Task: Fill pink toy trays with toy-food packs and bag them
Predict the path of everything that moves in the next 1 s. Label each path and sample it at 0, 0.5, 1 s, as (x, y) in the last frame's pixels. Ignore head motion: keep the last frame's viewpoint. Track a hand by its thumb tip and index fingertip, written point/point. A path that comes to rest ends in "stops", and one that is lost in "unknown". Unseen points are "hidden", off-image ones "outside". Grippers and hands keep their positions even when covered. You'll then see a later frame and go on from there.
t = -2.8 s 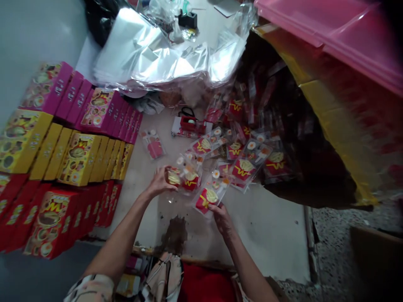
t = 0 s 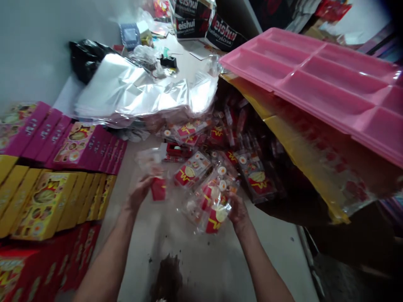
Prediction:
toy-food pack with red fries carton: (153, 176) (157, 190) hidden
toy-food pack with red fries carton: (215, 206) (179, 212) (147, 143)
left hand: (154, 176)/(155, 176) (155, 192)/(161, 186) (138, 152)/(124, 149)
right hand: (225, 194)/(223, 188) (182, 205)/(184, 192) (161, 174)/(163, 172)

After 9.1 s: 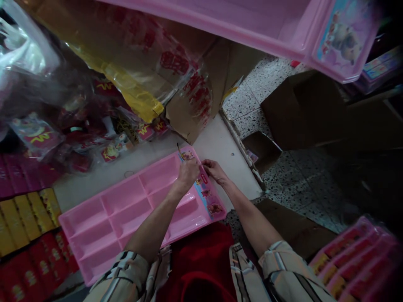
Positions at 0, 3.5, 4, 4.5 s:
empty pink compartment tray: (144, 210) (164, 178) stops
bagged filled pink toy trays: (356, 264) (356, 264) (356, 264) outside
small thin dark tool: (179, 151) hidden (238, 185) hidden
right hand: (200, 167)/(199, 167) (274, 262)/(270, 256) outside (390, 296)/outside

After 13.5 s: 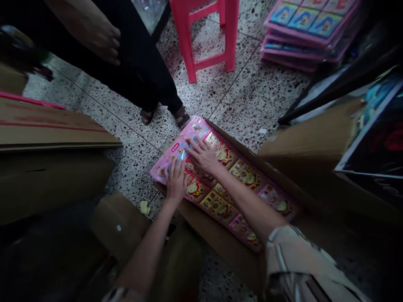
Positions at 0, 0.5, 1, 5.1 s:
left hand: (190, 178)/(185, 167) (196, 167)/(188, 156) (197, 171)/(188, 159) unknown

